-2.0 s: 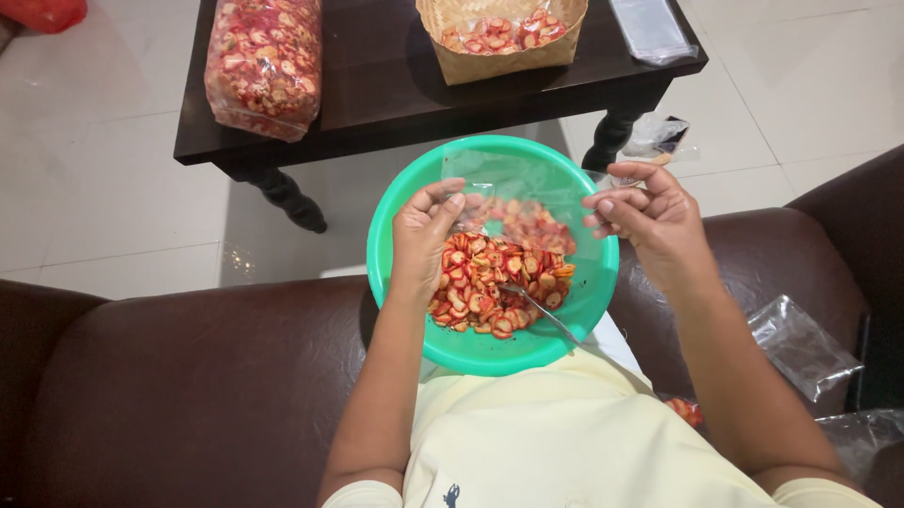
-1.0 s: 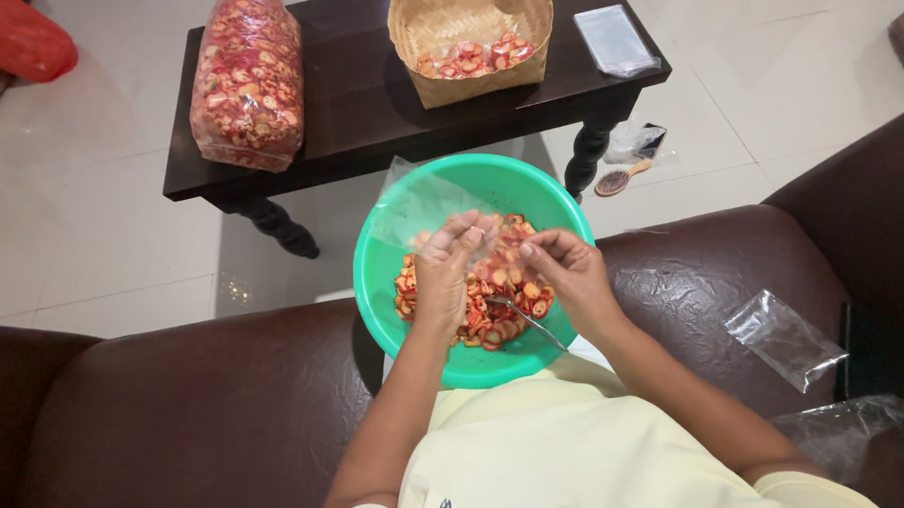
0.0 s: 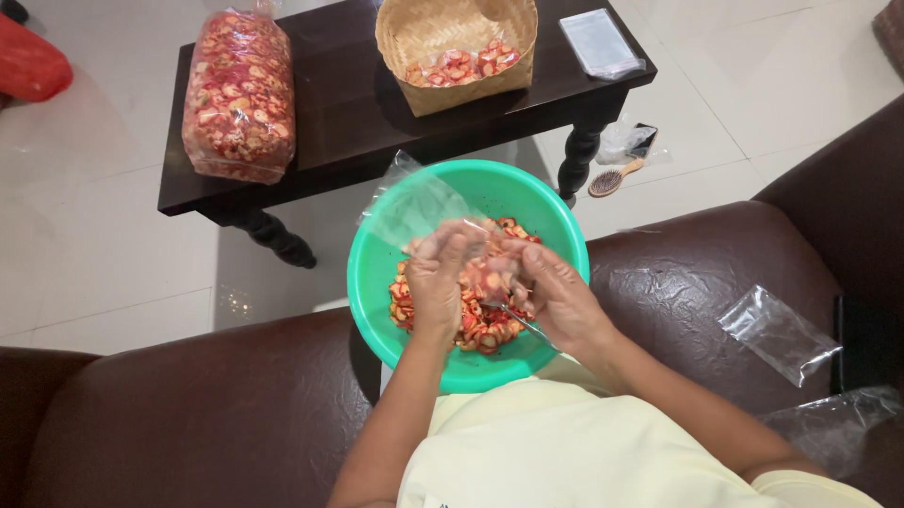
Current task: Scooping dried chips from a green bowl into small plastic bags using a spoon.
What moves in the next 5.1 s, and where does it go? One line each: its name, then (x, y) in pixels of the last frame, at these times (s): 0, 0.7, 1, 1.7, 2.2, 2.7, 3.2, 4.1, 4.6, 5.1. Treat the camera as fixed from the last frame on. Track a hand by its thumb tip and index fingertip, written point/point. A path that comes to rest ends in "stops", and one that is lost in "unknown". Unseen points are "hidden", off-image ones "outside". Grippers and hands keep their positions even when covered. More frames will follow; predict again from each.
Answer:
small clear plastic bag: (435, 226) (449, 240) (457, 246) (470, 257) (419, 259) (384, 250) (389, 254) (379, 255) (385, 256) (387, 259)
metal spoon: (520, 319) (520, 319) (520, 319) (520, 319) (520, 319) (497, 304) (494, 282) (490, 242) (507, 218) (479, 212)
left hand: (463, 231)/(466, 223) (421, 234)/(436, 222) (425, 248)/(465, 217) (453, 245)/(444, 218) (386, 222)/(389, 213) (343, 223)/(347, 222) (359, 229)/(376, 225) (349, 229)/(360, 226) (354, 230)/(368, 226) (360, 235)/(369, 232)
right hand: (525, 248)/(503, 242) (491, 295)/(476, 265) (472, 342)/(458, 278) (469, 378)/(465, 277) (496, 302)/(478, 267) (537, 326)/(531, 318) (556, 231)/(556, 233) (525, 239)/(521, 231) (537, 211)/(545, 220) (505, 203)/(508, 208)

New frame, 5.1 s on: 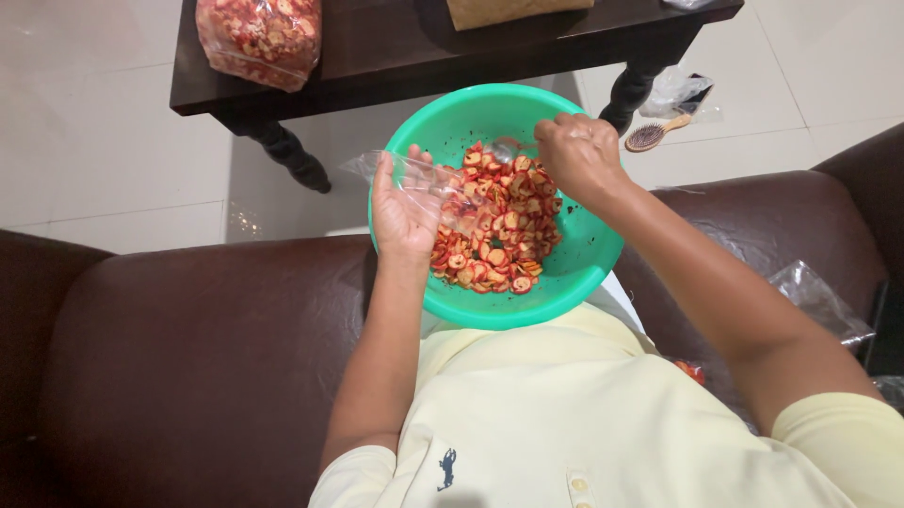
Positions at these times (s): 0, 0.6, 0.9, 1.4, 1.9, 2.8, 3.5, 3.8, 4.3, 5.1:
small clear plastic bag: (415, 186) (414, 186) (410, 186) (398, 184) (400, 185) (402, 184) (398, 182) (398, 178) (394, 173) (478, 163)
metal spoon: (520, 147) (507, 156) (511, 163) (516, 159) (515, 169) (503, 173) (494, 177) (491, 187) (521, 173) (518, 146)
left hand: (390, 156)/(400, 154) (388, 154)/(403, 155) (385, 155)/(401, 154) (366, 150)/(388, 148) (368, 150)/(392, 147) (369, 149)/(392, 148) (369, 151)/(383, 150) (368, 149)/(378, 150) (358, 143)/(371, 144) (405, 148)/(419, 125)
right hand: (549, 140)/(550, 147) (531, 143)/(535, 144) (527, 153)/(531, 149) (540, 149)/(545, 146) (539, 154)/(538, 154) (524, 158)/(528, 157) (507, 168)/(511, 166) (502, 180)/(501, 176) (557, 162)/(554, 152) (541, 147)/(541, 135)

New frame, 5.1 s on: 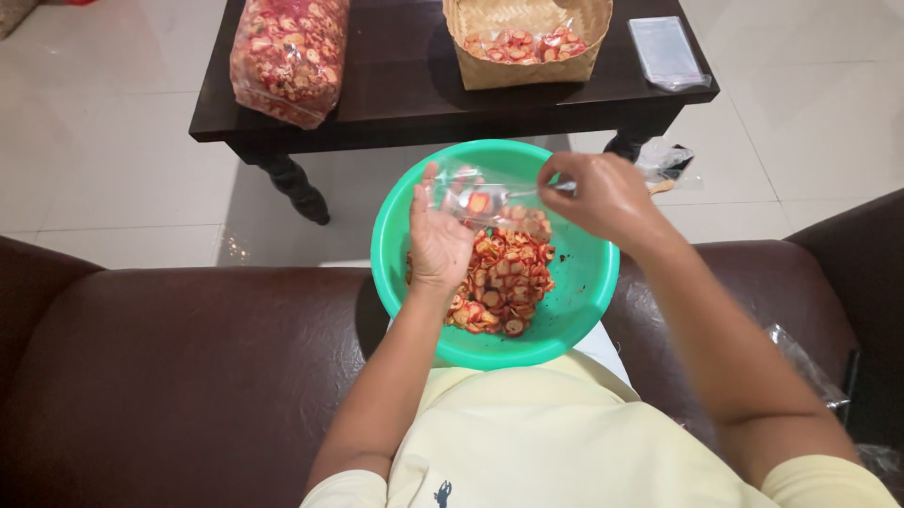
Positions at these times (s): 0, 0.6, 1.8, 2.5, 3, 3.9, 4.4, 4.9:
small clear plastic bag: (483, 205) (503, 199) (440, 160) (442, 162) (443, 161) (457, 170) (475, 178) (481, 192)
metal spoon: (523, 192) (524, 177) (481, 303) (544, 218) (558, 232) (566, 223) (613, 185) (602, 176)
left hand: (417, 185)/(430, 166) (468, 207)/(474, 188) (398, 204)/(395, 185) (400, 206)/(397, 188) (400, 207)/(399, 189) (411, 210)/(409, 193) (419, 211)/(419, 191) (434, 216)/(439, 197)
right hand: (543, 194)/(543, 184) (552, 164)/(567, 172) (522, 298)/(527, 315) (574, 215)/(582, 225) (580, 222)/(588, 231) (605, 215)/(600, 216) (655, 174)/(652, 179) (651, 167)/(641, 169)

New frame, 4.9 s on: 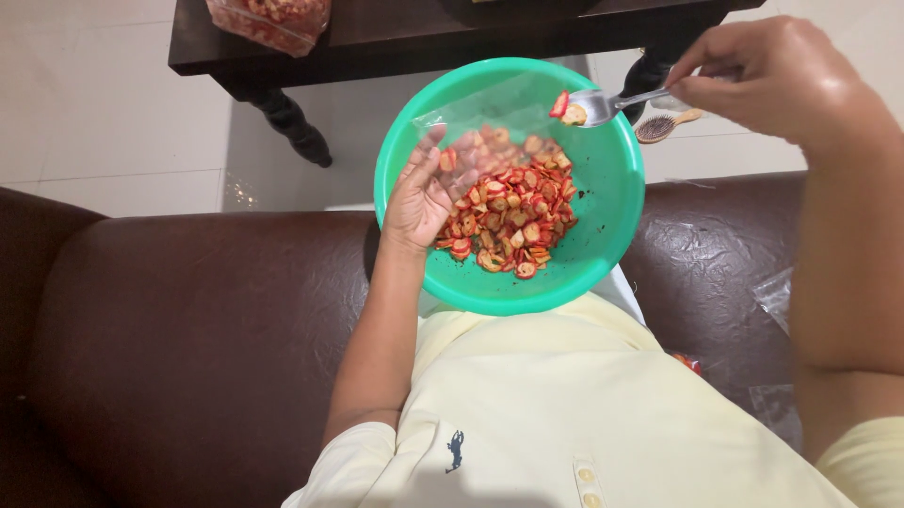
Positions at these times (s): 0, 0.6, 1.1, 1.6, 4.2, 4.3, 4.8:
small clear plastic bag: (489, 124) (494, 138) (494, 127) (477, 107) (495, 112) (489, 107) (489, 104)
metal spoon: (627, 100) (568, 116) (561, 89) (588, 190) (598, 242) stops
right hand: (686, 88)/(674, 91) (614, 112)/(593, 102) (621, 73)/(612, 94) (646, 199)/(620, 190) (776, 175)/(776, 189) (767, 163)/(752, 171) (744, 167)/(728, 167)

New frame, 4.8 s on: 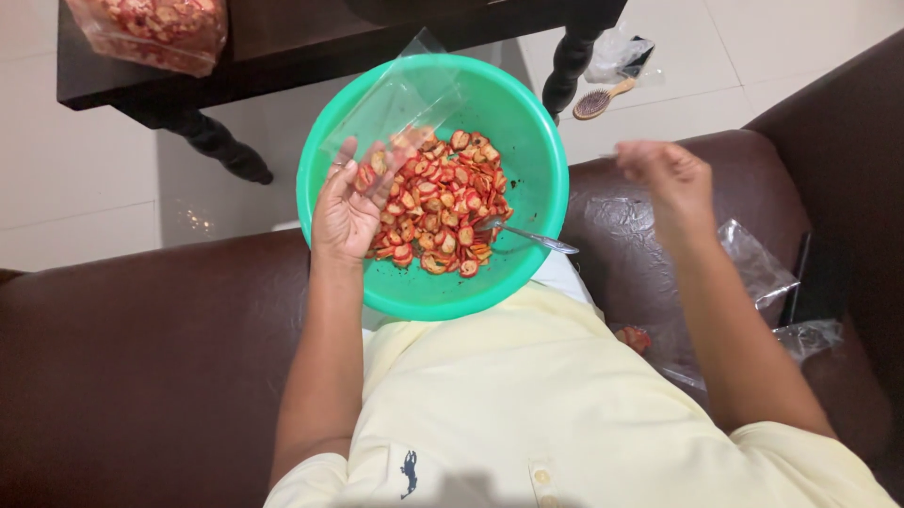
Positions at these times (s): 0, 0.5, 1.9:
small clear plastic bag: (395, 113) (384, 115) (354, 107)
metal spoon: (528, 236) (528, 236) (482, 145)
left hand: (355, 164)/(352, 143) (351, 164)/(347, 144) (325, 166)/(317, 148)
right hand: (648, 147)/(633, 149) (547, 252)/(542, 207) (524, 148)/(533, 162)

